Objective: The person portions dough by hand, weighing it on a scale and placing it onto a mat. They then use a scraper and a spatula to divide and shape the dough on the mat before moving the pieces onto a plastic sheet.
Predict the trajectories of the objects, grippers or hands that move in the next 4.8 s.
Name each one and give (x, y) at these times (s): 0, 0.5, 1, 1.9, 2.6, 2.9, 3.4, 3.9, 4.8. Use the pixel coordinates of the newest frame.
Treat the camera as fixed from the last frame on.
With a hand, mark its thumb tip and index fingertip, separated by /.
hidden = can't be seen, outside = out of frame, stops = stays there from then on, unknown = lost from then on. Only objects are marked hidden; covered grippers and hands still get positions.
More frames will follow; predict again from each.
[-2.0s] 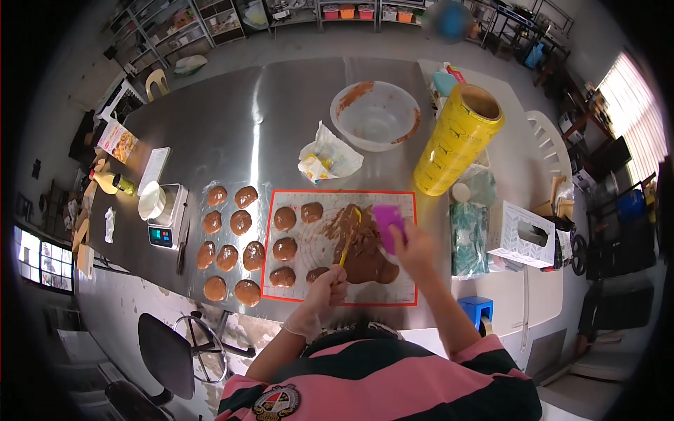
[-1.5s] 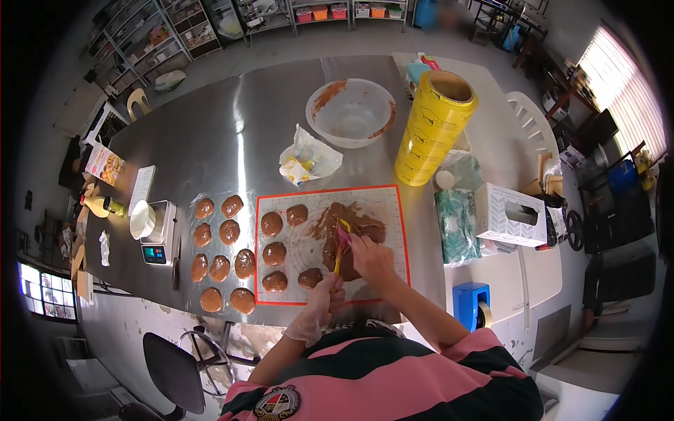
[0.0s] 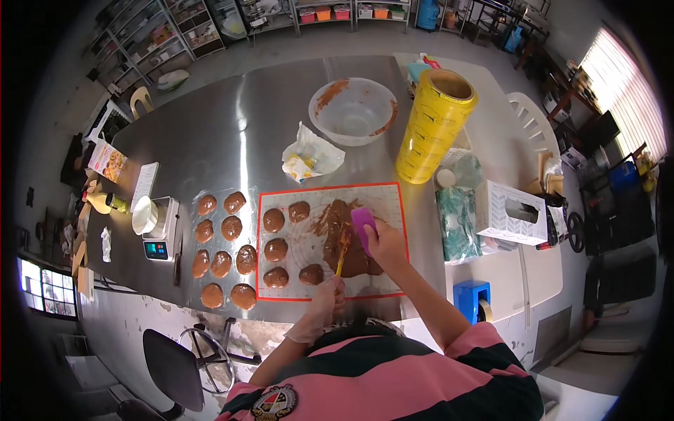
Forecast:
yellow spatula: (341, 258) (345, 261) (337, 256) (327, 246) (352, 250) (348, 248) (350, 250) (347, 258) (328, 248)
left hand: (337, 277)/(338, 290) (343, 277)/(347, 291) (336, 275)/(338, 284) (318, 261)/(328, 270) (337, 268)/(341, 284) (335, 267)/(336, 284) (341, 270)/(342, 288) (342, 275)/(343, 288) (327, 274)/(329, 283)
right hand: (366, 227)/(372, 229) (354, 230)/(361, 232) (358, 228)/(364, 233) (371, 237)/(374, 234) (371, 228)/(371, 217) (366, 239)/(366, 234) (368, 232)/(369, 226) (360, 242)/(362, 240) (361, 228)/(368, 233)

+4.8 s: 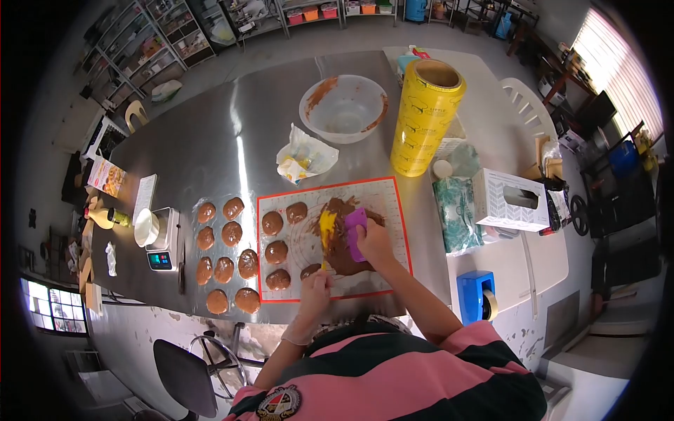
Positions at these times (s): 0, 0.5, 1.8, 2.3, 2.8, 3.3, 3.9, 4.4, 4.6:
purple plastic dough scraper: (356, 233) (343, 250) (389, 234) (390, 240) (406, 230) (406, 245) (404, 263) (299, 266) (247, 281)
yellow spatula: (325, 247) (324, 257) (319, 230) (214, 148) (344, 238) (295, 115) (348, 122) stops
left hand: (326, 273)/(329, 282) (317, 270)/(313, 274) (312, 255)/(310, 257) (232, 194)/(231, 181) (333, 250)/(333, 250) (287, 150)/(292, 143) (315, 189)/(296, 170) (168, 311)/(175, 287) (159, 313)/(169, 292)
right hand: (358, 225)/(366, 229) (345, 252)/(348, 246) (392, 230)/(398, 234) (394, 235)/(398, 237) (411, 224)/(412, 223) (410, 239)/(410, 238) (407, 253)/(408, 251) (300, 257)/(303, 259) (244, 274)/(248, 269)

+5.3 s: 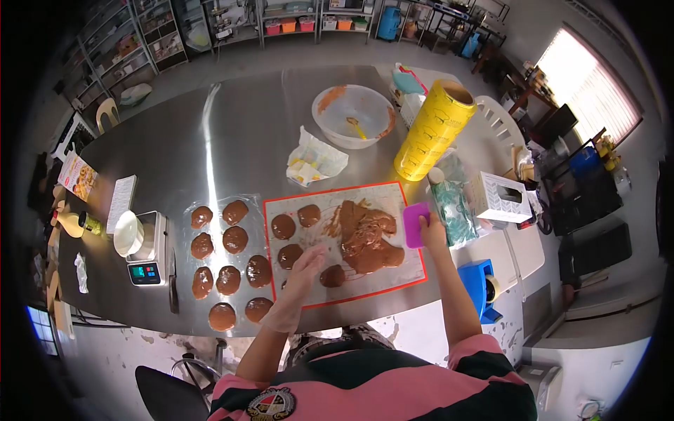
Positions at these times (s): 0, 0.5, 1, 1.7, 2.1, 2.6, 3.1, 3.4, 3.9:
purple plastic dough scraper: (417, 224) (375, 201) (374, 200) (346, 199) (357, 214) (397, 230) (421, 255) (398, 241) (380, 221)
large mass of brown dough: (368, 240) (368, 239) (374, 234) (366, 242) (371, 244) (378, 248) (383, 244) (376, 245) (372, 247)
left hand: (322, 258)/(326, 248) (335, 241)/(331, 233) (385, 252)/(386, 232) (355, 265)/(355, 250) (339, 259)/(336, 250) (358, 248)/(356, 234) (386, 254)/(381, 220) (379, 253)/(372, 219) (366, 262)/(360, 229)
right hand: (421, 216)/(426, 216) (380, 194)/(383, 189) (376, 192)/(379, 189) (343, 195)/(345, 191) (356, 213)/(354, 211) (405, 234)/(404, 231) (425, 250)/(428, 248) (402, 236)/(406, 233) (387, 221)/(386, 214)

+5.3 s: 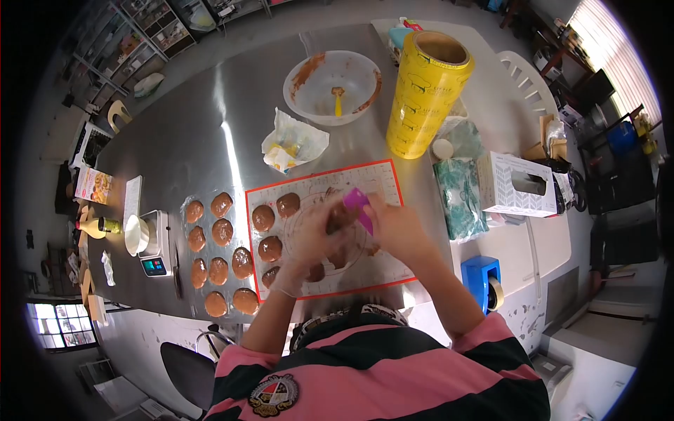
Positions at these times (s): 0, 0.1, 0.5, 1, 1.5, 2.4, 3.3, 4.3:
purple plastic dough scraper: (359, 208) (366, 222) (366, 218) (359, 209) (368, 271) (363, 219) (352, 211) (365, 199)
left hand: (348, 235)/(343, 199) (348, 252)/(346, 216) (325, 243)/(322, 212) (311, 253)/(305, 221) (313, 251)/(319, 221) (305, 228)/(321, 207) (339, 224)/(322, 198) (328, 226)/(317, 201)
right hand: (368, 213)/(372, 202) (373, 221)/(377, 212) (373, 215)/(376, 209) (367, 219)/(364, 203) (372, 270)/(384, 267) (367, 216)/(381, 212) (360, 202)/(361, 194) (369, 191)/(371, 178)

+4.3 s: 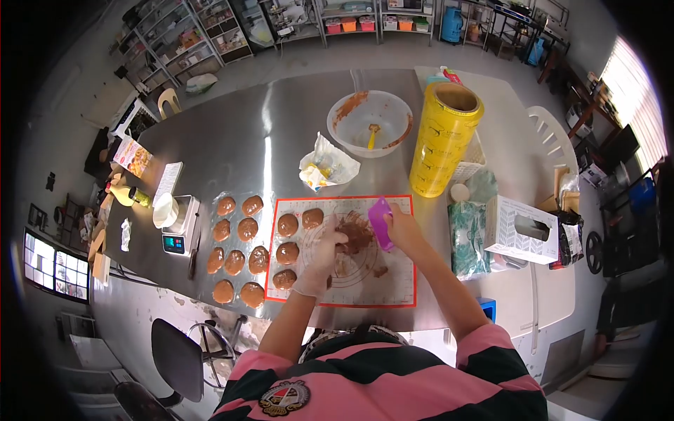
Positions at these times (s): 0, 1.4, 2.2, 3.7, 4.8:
purple plastic dough scraper: (380, 222) (343, 206) (364, 220) (358, 178) (392, 240)
large mass of brown dough: (354, 236) (348, 244) (361, 246) (338, 149) (377, 234)
left hand: (343, 237)/(338, 216) (352, 259)/(320, 233) (361, 265)/(332, 236) (301, 111)/(302, 96) (354, 225)/(369, 218)
right hand: (384, 216)/(388, 206) (341, 200)/(338, 195) (364, 216)/(361, 211) (357, 146)/(345, 133) (400, 229)/(394, 225)

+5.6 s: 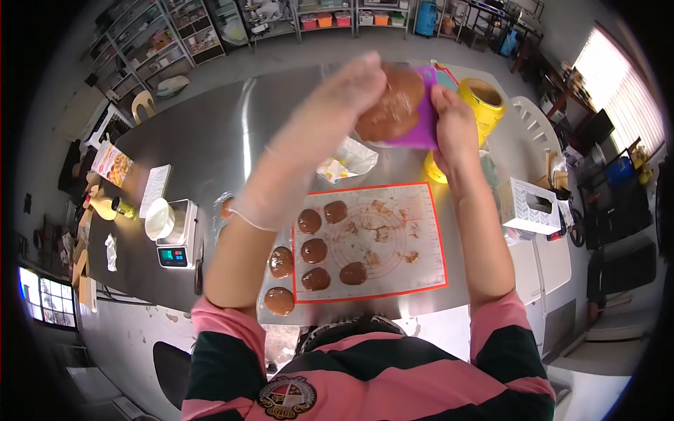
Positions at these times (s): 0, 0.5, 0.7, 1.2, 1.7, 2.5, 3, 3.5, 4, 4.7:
purple plastic dough scraper: (415, 109) (138, 160) (141, 188) (144, 200) (136, 199) (132, 199) (137, 203) (135, 203) stops
large mass of brown dough: (388, 104) (110, 179) (124, 201) (143, 216) (141, 223) (145, 223) (149, 224) (147, 223) (145, 223) (152, 223)
left hand: (382, 74)/(374, 64) (87, 171)/(104, 155) (106, 193)/(120, 184) (134, 211)/(144, 211) (130, 212)/(140, 215) (143, 229)/(144, 219) (148, 215)/(142, 205) (142, 218)/(141, 211) (138, 225)/(137, 216) (147, 213)/(145, 208)
right hand: (434, 88)/(416, 90) (137, 141)/(138, 148) (139, 173)/(144, 175) (146, 200)/(149, 196) (138, 205)/(141, 200) (132, 197)/(135, 195) (133, 194)/(136, 192) (134, 198)/(135, 196) (133, 199)/(136, 198) (130, 203)/(133, 201)

